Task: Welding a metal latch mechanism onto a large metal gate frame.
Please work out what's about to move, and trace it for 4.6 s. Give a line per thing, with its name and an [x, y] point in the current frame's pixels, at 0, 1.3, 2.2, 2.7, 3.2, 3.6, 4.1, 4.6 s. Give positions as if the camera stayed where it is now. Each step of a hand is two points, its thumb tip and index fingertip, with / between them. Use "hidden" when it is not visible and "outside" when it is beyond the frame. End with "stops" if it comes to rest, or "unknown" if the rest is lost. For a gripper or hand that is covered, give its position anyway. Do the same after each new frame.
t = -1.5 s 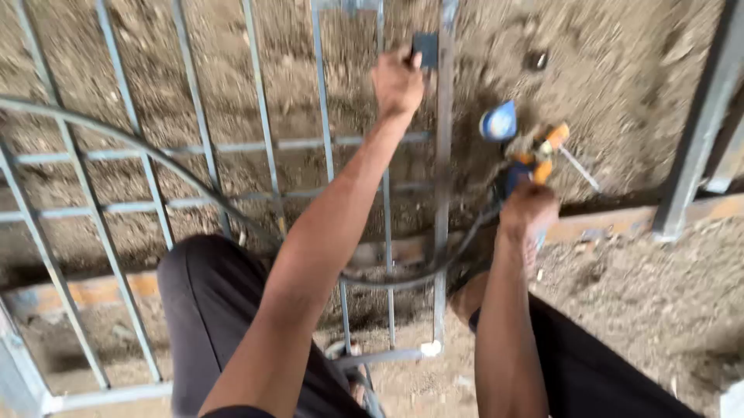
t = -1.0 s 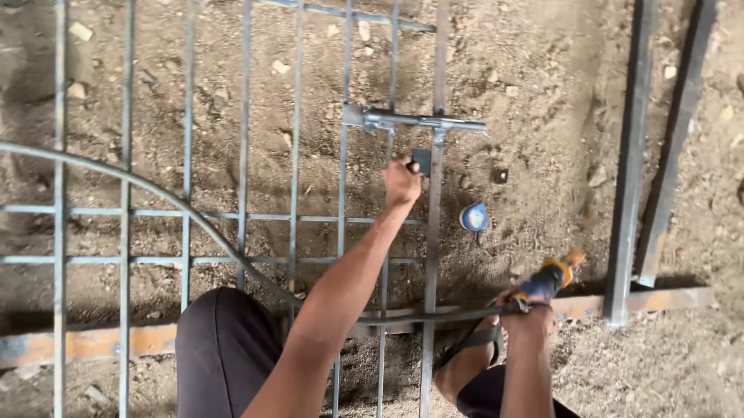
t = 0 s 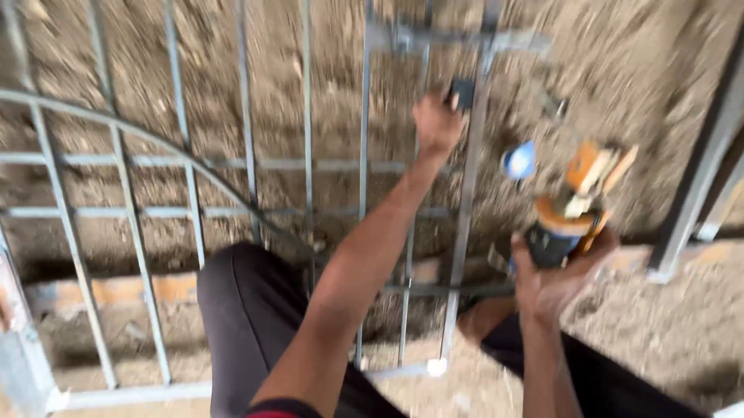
orange and blue welding electrode holder: [570, 211] [509, 204] [522, 177] [604, 162] [543, 187] [527, 187] stops
dark square metal plate: [462, 94] [455, 105] [450, 118] [443, 108] [450, 89] [449, 89] [457, 79] [457, 85]
left hand: [455, 95]/[451, 104] [434, 101]/[440, 100] [433, 114]/[441, 118] [446, 116]/[434, 105] [436, 89]/[447, 85] [434, 91]/[448, 90] [434, 97]/[450, 94] [439, 103]/[450, 110]
right hand: [516, 236]/[594, 222] [482, 236]/[555, 210] [509, 210]/[576, 171] [574, 207]/[647, 161] [530, 210]/[595, 179] [515, 210]/[567, 171] [514, 215]/[578, 174] [515, 212]/[560, 173]

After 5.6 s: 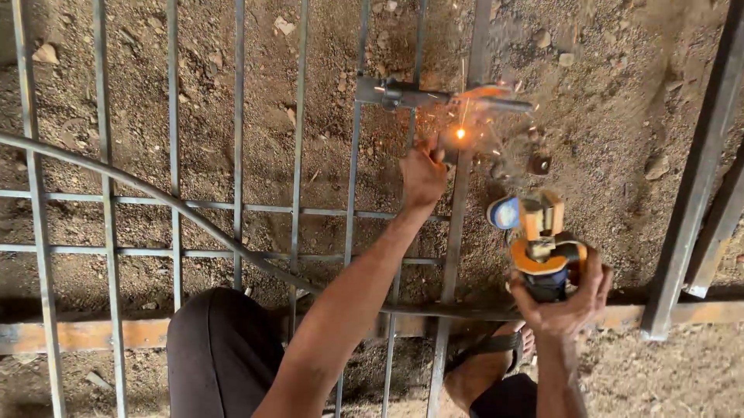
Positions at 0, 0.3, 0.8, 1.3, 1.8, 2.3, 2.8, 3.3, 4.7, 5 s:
orange and blue welding electrode holder: [543, 251] [521, 254] [502, 263] [514, 262] [537, 264] [600, 295] [690, 210] hidden [595, 151] [595, 151]
dark square metal plate: [446, 149] [449, 127] [454, 134] [466, 127] stops
small metal tab with a hole: [539, 164] [539, 164] [539, 164] [539, 164] [539, 164] [539, 164] [539, 164] [539, 164] [487, 146] [508, 124]
left hand: [437, 149]/[442, 160] [443, 124]/[443, 124] [438, 120]/[437, 122] [438, 118]/[439, 125] [404, 130]/[398, 128] [318, 150]/[314, 146] [368, 245]/[361, 230] [394, 280]/[402, 277] [385, 206]/[380, 197] [386, 194]/[380, 183]
right hand: [521, 271]/[585, 245] [514, 281]/[570, 247] [501, 283]/[553, 251] [504, 283]/[557, 252] [518, 286]/[565, 250] [544, 291]/[612, 284] [657, 222]/[727, 227] unknown

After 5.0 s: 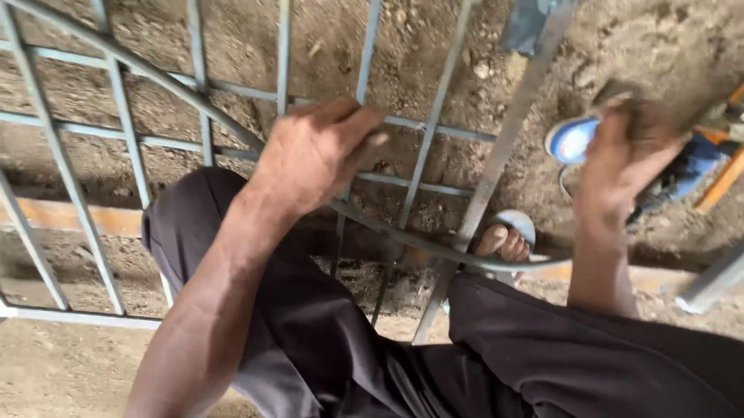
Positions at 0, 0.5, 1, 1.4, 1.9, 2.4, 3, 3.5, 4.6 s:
small metal tab with a hole: [616, 95] [540, 38] [536, 26] [534, 15] [537, 8] [533, 8] [488, 32] [524, 29] [529, 22]
steel latch bolt with slotted hasp: hidden hidden hidden outside outside outside [542, 15] [542, 3] [527, 8]
left hand: [382, 138]/[378, 119] [391, 144]/[388, 126] [522, 45]/[516, 35] [505, 6]/[519, 8] [509, 16]/outside [507, 21]/[528, 0] [477, 31]/[480, 24] [513, 29]/[518, 19] [523, 28]/[495, 8]
right hand: [609, 107]/[597, 130] [539, 45]/[538, 50] outside/[706, 22] outside/[658, 23] outside [602, 13]/[605, 1] [524, 89]/[529, 85] [512, 72]/[553, 25] [498, 116]/[483, 103]

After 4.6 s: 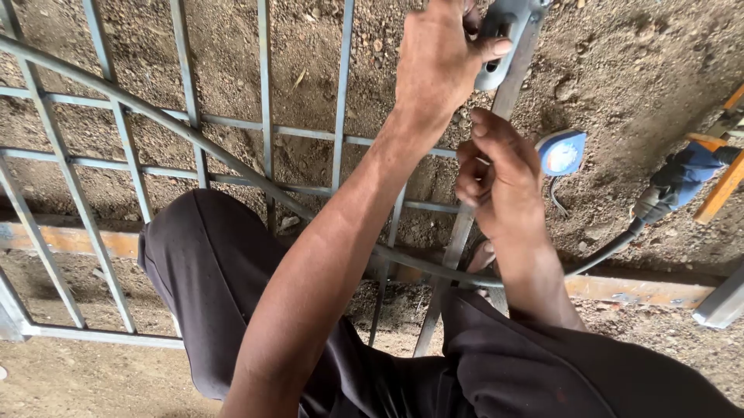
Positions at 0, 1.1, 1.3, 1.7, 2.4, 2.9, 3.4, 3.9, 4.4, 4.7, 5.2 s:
small metal tab with a hole: [500, 35] [506, 22] [507, 18] [507, 24] [505, 26] [507, 31] [507, 31] [512, 26] [510, 31] [507, 28] hidden
steel latch bolt with slotted hasp: [509, 16] [518, 5] [511, 4] outside [516, 1] [518, 5] outside outside [521, 4] [519, 5] [515, 5]
left hand: [508, 36]/[478, 17] [509, 28]/outside [511, 27]/outside [502, 29]/[491, 12] [504, 31]/[501, 21] [506, 40]/[499, 26] [504, 38]/outside [509, 41]/outside [507, 41]/outside [503, 36]/outside [489, 13]/[482, 5]
right hand: [483, 128]/[470, 113] [517, 76]/[559, 33] [505, 60]/outside [504, 59]/[520, 13] [499, 64]/[517, 12] [502, 66]/[516, 26] [495, 128]/[488, 107] [500, 120]/[485, 91] [502, 120]/[480, 91] [494, 122]/[477, 93] [492, 128]/[479, 98]

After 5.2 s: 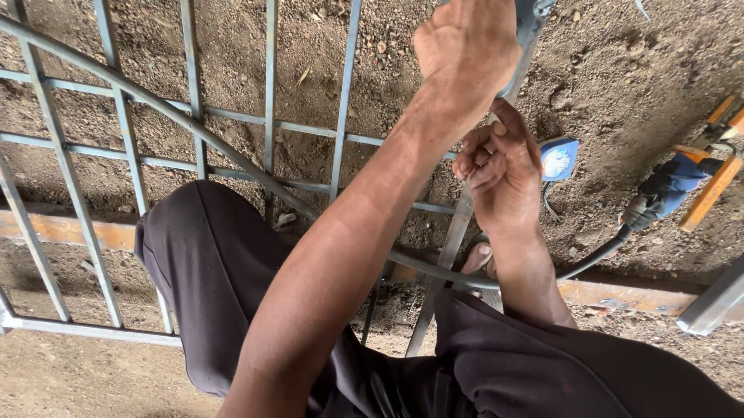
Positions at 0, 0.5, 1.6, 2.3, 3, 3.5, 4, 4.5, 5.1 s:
small metal tab with a hole: hidden hidden [516, 40] [515, 41] [521, 39] [516, 40] [517, 48] [508, 53] [510, 59]
steel latch bolt with slotted hasp: [529, 14] [535, 15] [534, 3] [537, 1] outside outside outside [530, 2] [536, 16]
left hand: [501, 21]/[495, 13] [519, 16]/[497, 9] [511, 52]/[499, 17] [514, 52]/[498, 15] [511, 43]/outside [508, 47]/outside [498, 50]/outside [486, 58]/outside [512, 77]/[500, 31]
right hand: [504, 130]/[489, 101] [502, 124]/[476, 92] [507, 118]/[492, 90] [507, 120]/[493, 91] [513, 131]/[497, 99] [502, 128]/[493, 95] [503, 136]/[497, 98] [492, 145]/[490, 104] [501, 156]/[491, 116]

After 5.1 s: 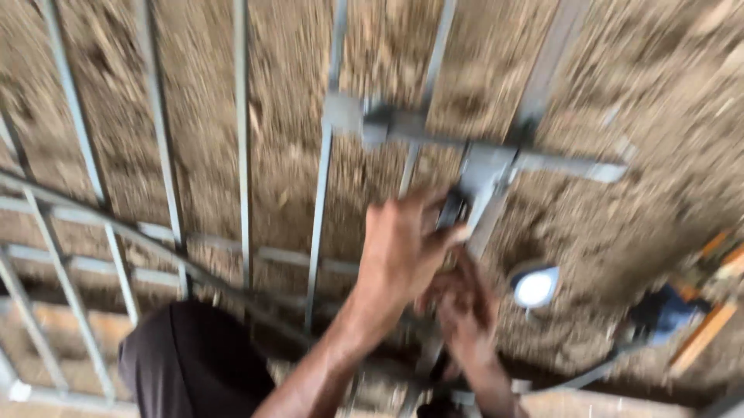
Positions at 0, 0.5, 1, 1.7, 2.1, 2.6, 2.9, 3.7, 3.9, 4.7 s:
small metal tab with a hole: [458, 211] [468, 222] [462, 193] [459, 195] [466, 189] [456, 186] [455, 183] [456, 176] stops
steel latch bolt with slotted hasp: [486, 166] [488, 179] [481, 147] [477, 148] [478, 147] [469, 147] [465, 147] [465, 138] [465, 137] [463, 146]
left hand: [460, 229]/[447, 184] [467, 233]/[457, 202] [459, 208]/[444, 178] [457, 206]/[443, 187] [460, 201]/[444, 183] [455, 196]/[440, 180] [451, 192]/[432, 178] [449, 184]/[437, 173] stops
right hand: [457, 299]/[455, 245] [455, 296]/[460, 247] [445, 280]/[452, 228] [446, 284]/[447, 230] [455, 295]/[448, 243] [455, 278]/[440, 230] [462, 286]/[441, 236] [446, 227]/[441, 230] stops

